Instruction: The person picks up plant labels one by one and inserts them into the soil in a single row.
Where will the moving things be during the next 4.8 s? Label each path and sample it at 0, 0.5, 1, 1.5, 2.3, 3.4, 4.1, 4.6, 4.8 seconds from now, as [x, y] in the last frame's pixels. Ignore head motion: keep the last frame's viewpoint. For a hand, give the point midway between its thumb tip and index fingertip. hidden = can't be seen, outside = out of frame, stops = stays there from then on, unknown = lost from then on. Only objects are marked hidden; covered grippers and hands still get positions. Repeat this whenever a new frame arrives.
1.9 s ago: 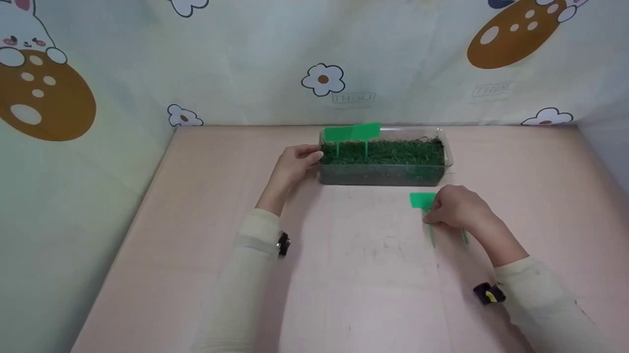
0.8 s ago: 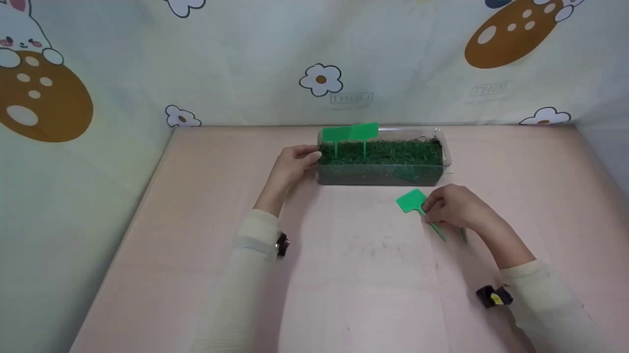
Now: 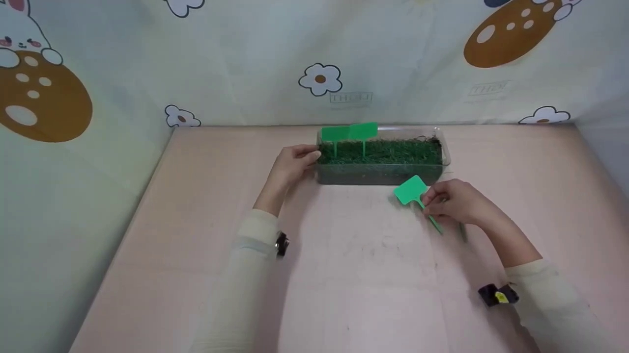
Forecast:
green plant label: [415, 196] [414, 189] [414, 183] [413, 177] [414, 162] [409, 140] [406, 128] [408, 120] [406, 120]
right hand: [419, 213] [418, 205] [417, 199] [416, 194] [416, 181] [409, 158] [405, 147] [402, 137] [401, 137]

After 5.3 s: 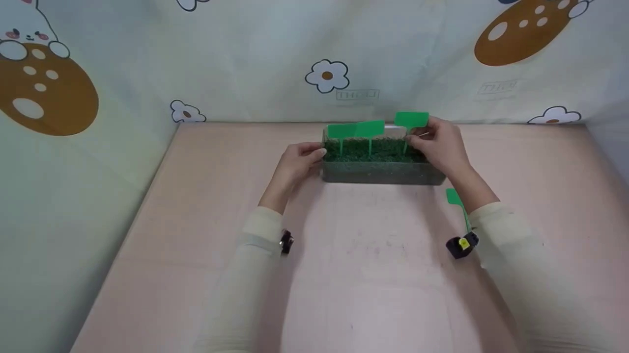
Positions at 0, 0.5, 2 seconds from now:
green plant label: [410, 125] [408, 132] [401, 135]

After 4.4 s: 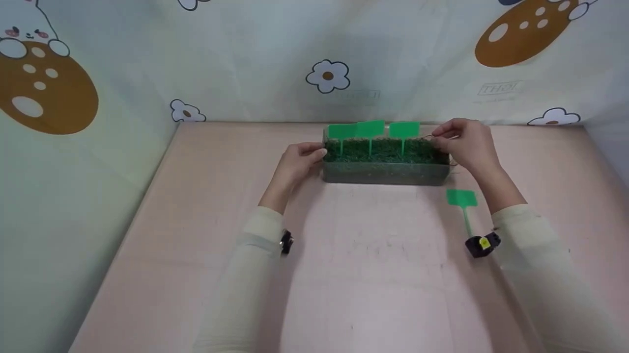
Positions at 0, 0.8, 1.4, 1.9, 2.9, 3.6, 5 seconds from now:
green plant label: [463, 204] [463, 204] [463, 204] [462, 203] [448, 201] [471, 183] [442, 119]
right hand: [429, 141] [450, 146] [458, 177] [465, 218] [454, 216] [475, 196] [434, 125]

